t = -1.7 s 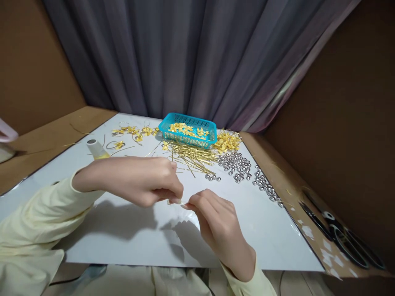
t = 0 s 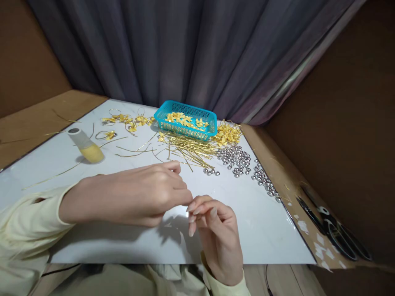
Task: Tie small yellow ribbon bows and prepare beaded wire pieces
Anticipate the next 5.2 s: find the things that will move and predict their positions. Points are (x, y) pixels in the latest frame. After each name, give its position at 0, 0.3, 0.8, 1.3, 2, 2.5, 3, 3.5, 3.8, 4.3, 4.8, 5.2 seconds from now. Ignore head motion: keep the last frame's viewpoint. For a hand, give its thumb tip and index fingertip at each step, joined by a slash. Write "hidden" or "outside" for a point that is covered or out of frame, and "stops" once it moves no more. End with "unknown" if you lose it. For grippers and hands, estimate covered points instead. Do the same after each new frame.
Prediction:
thin gold wire: (191, 205) (190, 204) (189, 202) (197, 203) (202, 204) stops
left hand: (165, 196)/(173, 217) (166, 195)/(173, 215) (174, 200)/(170, 215) (187, 190)/(197, 199) (192, 208)/(200, 226) (193, 208)/(199, 230) (194, 207)/(199, 227) (191, 206)/(196, 224) (190, 203)/(193, 224) (189, 205)/(195, 230) (188, 205)/(195, 230) (188, 204)/(192, 229)
right hand: (208, 206)/(196, 214) (196, 212)/(195, 210) (198, 193)/(202, 182) (197, 208)/(217, 197) (200, 205)/(223, 202) (198, 207)/(223, 205) stops

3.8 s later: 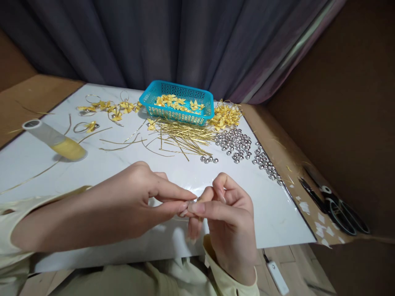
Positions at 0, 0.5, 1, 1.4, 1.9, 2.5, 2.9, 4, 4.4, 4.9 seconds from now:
left hand: (182, 202)/(188, 226) (181, 204)/(189, 233) (181, 204)/(190, 233) (181, 203)/(186, 231) (180, 204)/(183, 232) (181, 204)/(187, 233) (182, 203)/(190, 231) (182, 205)/(186, 228) (180, 201)/(189, 226) (189, 187)/(196, 192)
right hand: (193, 206)/(222, 201) (194, 205)/(222, 201) (193, 206)/(223, 203) (194, 205)/(223, 202) (195, 205)/(224, 202) (194, 206)/(223, 203) (194, 205)/(224, 204) (194, 205)/(224, 204) (192, 205)/(223, 202) (214, 194)/(247, 196)

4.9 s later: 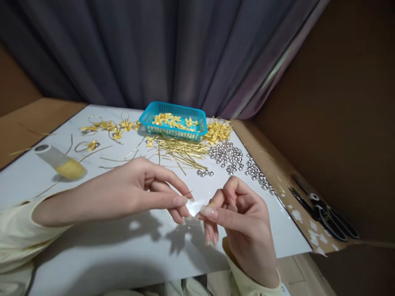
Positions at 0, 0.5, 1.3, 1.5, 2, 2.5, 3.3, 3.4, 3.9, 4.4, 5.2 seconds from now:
thin gold wire: (196, 214) (204, 174) (189, 176) (188, 175) (188, 175) (187, 175) (186, 175) (186, 175) (186, 176) (188, 176) (190, 175)
left hand: (186, 203)/(192, 207) (196, 182)/(209, 174) (189, 173)/(193, 163) (189, 175)/(193, 170) (189, 176)/(194, 172) (187, 178)/(192, 176) (182, 177)/(193, 179) (182, 178)/(193, 180) (182, 179)/(193, 185) (183, 178)/(192, 188) (184, 179)/(191, 188)
right hand: (206, 208)/(235, 209) (221, 187)/(242, 151) (199, 176)/(227, 153) (198, 176)/(227, 153) (199, 175)/(228, 152) (198, 178)/(228, 151) (193, 178)/(227, 152) (193, 177)/(227, 151) (190, 175)/(228, 154) (190, 174)/(227, 153) (193, 177)/(231, 155)

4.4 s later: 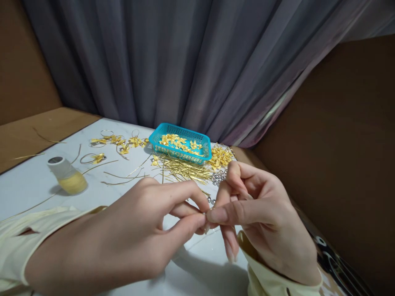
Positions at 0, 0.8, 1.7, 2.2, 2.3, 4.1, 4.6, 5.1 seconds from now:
thin gold wire: (206, 215) (208, 215) (191, 202) (207, 223) (206, 226) (192, 237) (191, 239) (188, 218)
left hand: (199, 215)/(208, 229) (200, 217)/(207, 229) (187, 196)/(182, 206) (209, 239)/(203, 249) (210, 246)/(199, 254) (193, 244)/(187, 247) (192, 239)/(183, 253) (190, 226)/(180, 235)
right hand: (212, 217)/(246, 198) (215, 220)/(250, 200) (208, 203)/(241, 200) (211, 212)/(232, 223) (211, 216)/(227, 215) (237, 237)/(232, 228) unknown

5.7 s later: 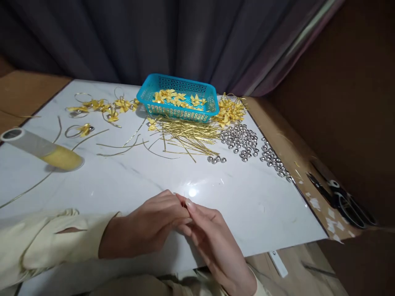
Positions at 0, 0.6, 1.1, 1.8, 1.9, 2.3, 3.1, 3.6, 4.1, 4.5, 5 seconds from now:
thin gold wire: (185, 206) (182, 205) (187, 206) (190, 213) (190, 214) (191, 218) (193, 216) (195, 225) (192, 231) (188, 229) (185, 228)
right hand: (188, 198)/(171, 201) (181, 198)/(175, 194) (189, 196)/(184, 199) (192, 201)/(201, 184) (194, 202)/(204, 180) (195, 207)/(204, 189) (201, 199)/(209, 183) (200, 204)/(207, 194) (194, 216)/(193, 202) (189, 225)/(194, 196) (180, 229)/(175, 248)

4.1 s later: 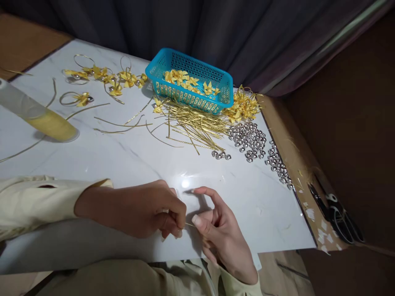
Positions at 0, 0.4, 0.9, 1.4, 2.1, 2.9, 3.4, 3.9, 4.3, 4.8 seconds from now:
thin gold wire: (189, 224) (187, 223) (184, 222) (180, 221) (185, 214) (189, 190) (187, 210) (191, 204) (201, 209) (203, 207)
left hand: (176, 220)/(172, 240) (176, 222)/(168, 233) (185, 231)/(171, 231) (185, 225)/(174, 224) (188, 220)/(177, 223) (196, 208)/(180, 212) (183, 214)/(171, 236) (188, 217)/(178, 233) (189, 203)/(190, 208) (188, 208)/(193, 196)
right hand: (194, 211)/(193, 195) (187, 218)/(196, 189) (178, 222)/(170, 240) (175, 220)/(180, 233) (171, 221)/(173, 222) (240, 209)/(199, 239) (187, 196)/(173, 219) (196, 192)/(190, 206) (202, 216)/(202, 230) (198, 217)/(203, 237)

